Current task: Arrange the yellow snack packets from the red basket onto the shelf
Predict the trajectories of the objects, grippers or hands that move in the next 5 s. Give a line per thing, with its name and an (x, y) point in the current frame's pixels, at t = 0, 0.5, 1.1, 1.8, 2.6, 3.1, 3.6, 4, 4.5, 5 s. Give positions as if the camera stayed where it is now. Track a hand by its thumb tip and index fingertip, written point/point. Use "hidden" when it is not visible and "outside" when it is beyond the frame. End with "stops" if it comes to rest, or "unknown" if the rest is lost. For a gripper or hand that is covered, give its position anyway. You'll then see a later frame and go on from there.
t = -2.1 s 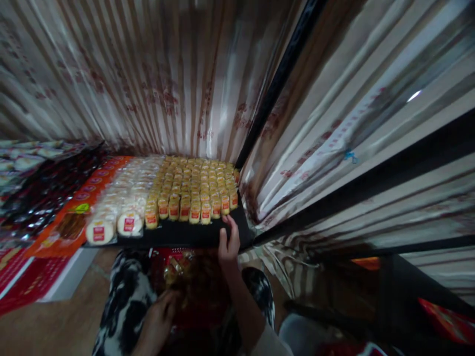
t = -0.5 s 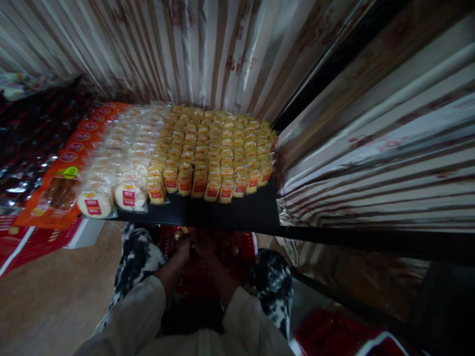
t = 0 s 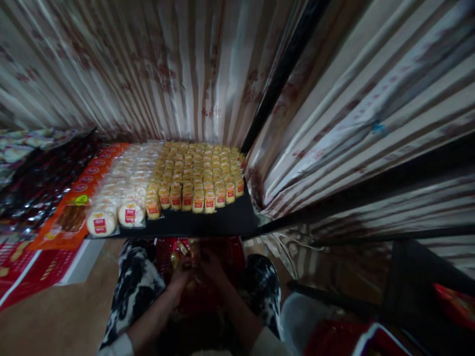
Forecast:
yellow snack packet: (193, 253) (208, 233) (233, 174) hidden hidden hidden hidden hidden hidden hidden
right hand: (196, 256)/(197, 251) (220, 241)/(216, 229) (236, 190)/(244, 178) stops

